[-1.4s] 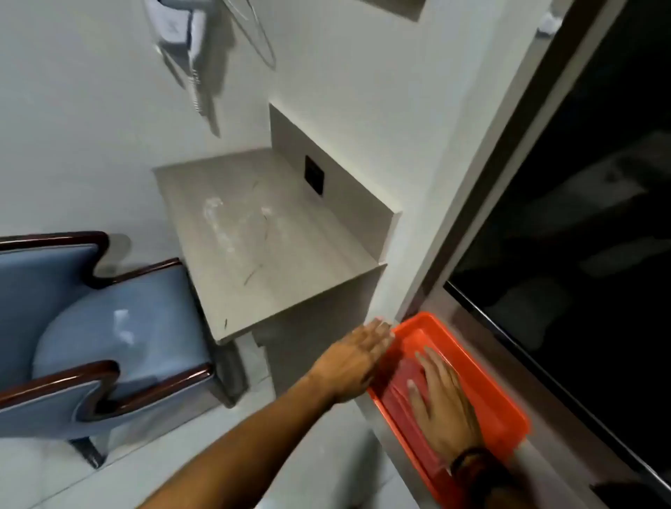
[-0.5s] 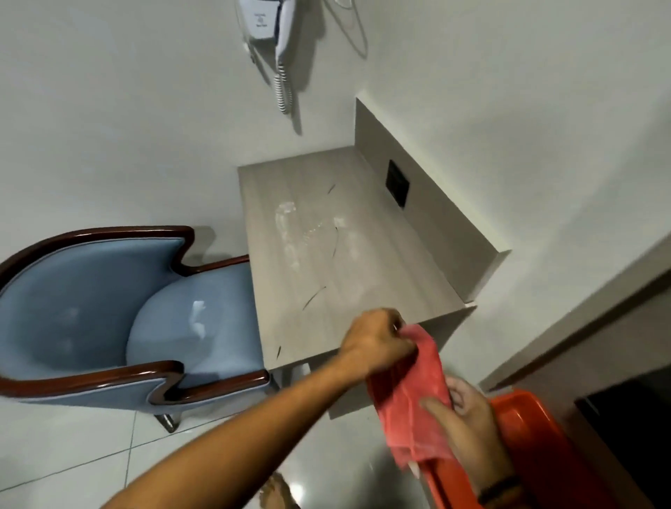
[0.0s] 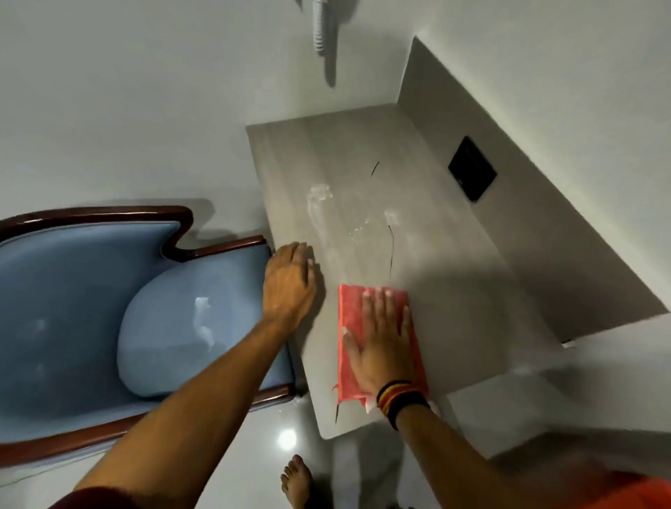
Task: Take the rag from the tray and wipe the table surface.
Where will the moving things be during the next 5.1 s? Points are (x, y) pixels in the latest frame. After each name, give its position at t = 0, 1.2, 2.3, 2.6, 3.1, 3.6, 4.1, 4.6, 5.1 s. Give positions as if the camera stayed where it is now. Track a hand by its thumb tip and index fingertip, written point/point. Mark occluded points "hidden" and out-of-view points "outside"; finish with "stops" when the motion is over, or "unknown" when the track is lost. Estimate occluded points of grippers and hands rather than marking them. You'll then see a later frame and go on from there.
red rag: (377, 342) (361, 227) (384, 166) (378, 225) (371, 140) (371, 149) (349, 223) (310, 162) (301, 136)
left hand: (306, 263)/(301, 248) (294, 212)/(282, 192) (297, 212)/(284, 192) (296, 212)/(283, 191) (297, 212)/(284, 193) (297, 211)/(285, 192) (294, 216)/(282, 193) (293, 214)/(280, 190) (292, 220)/(282, 193)
right hand: (347, 322)/(371, 290) (334, 228)/(357, 200) (368, 166)/(382, 147) (358, 231)/(376, 202) (357, 140)/(371, 124) (355, 147)/(368, 132) (331, 230)/(342, 205) (296, 165)/(299, 144) (287, 136)/(294, 118)

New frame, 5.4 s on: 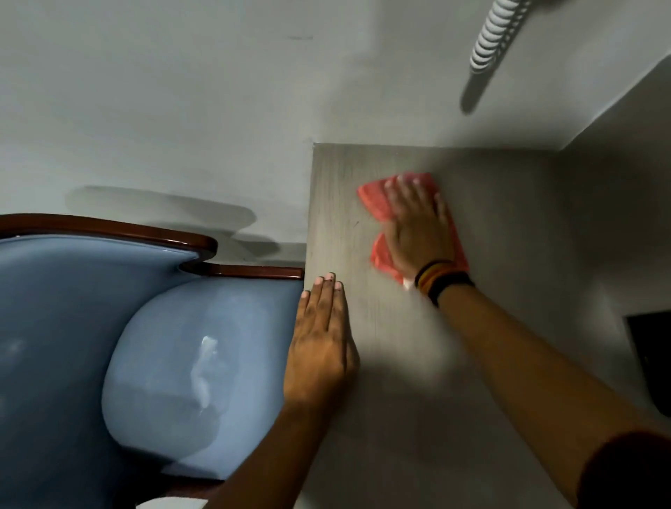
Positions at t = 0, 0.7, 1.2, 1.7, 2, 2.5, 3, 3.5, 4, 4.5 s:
red rag: (411, 229) (386, 276) (500, 206) (367, 233) (363, 228) (345, 363) (338, 397) outside outside outside
left hand: (337, 331)/(335, 285) (339, 328)/(334, 284) (340, 331)/(336, 281) (339, 333)/(330, 281) (402, 200)/(380, 177) (389, 348)/(371, 301) (383, 395)/(385, 347) outside outside outside
right hand: (392, 221)/(394, 187) (358, 270)/(357, 233) (475, 193)/(498, 171) (461, 288)/(494, 268) (449, 310)/(483, 287) (454, 307)/(485, 284) (467, 353)/(490, 324) outside outside outside

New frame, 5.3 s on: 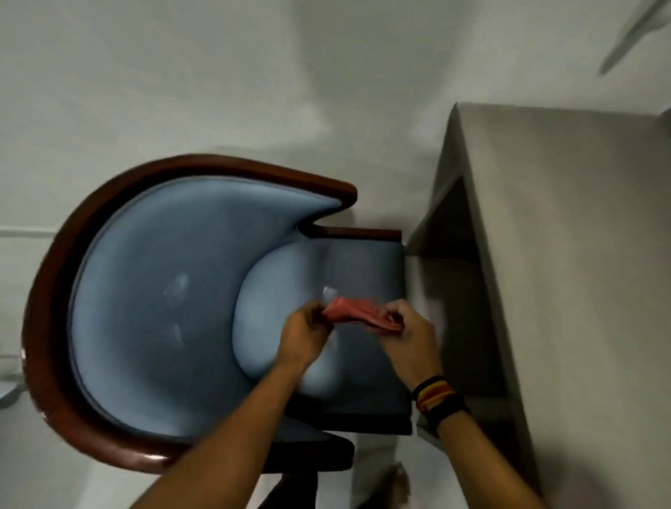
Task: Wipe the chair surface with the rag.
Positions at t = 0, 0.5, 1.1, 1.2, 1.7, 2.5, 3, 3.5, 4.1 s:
red rag: (359, 313) (334, 345) (341, 351) (370, 317) (333, 351) (389, 369) (170, 348) (121, 314) (196, 395)
left hand: (329, 331)/(330, 323) (267, 301)/(259, 281) (262, 302)/(255, 281) (263, 302)/(255, 281) (259, 303)/(253, 282) (227, 300)/(247, 280) (100, 268)/(139, 258) (91, 267)/(120, 263) (103, 267)/(129, 267)
right hand: (373, 332)/(378, 327) (310, 335)/(344, 314) (329, 351)/(336, 317) (367, 305)/(384, 284) (320, 353)/(321, 321) (384, 362)/(385, 343) (143, 319)/(163, 294) (128, 288)/(148, 256) (184, 357)/(186, 344)

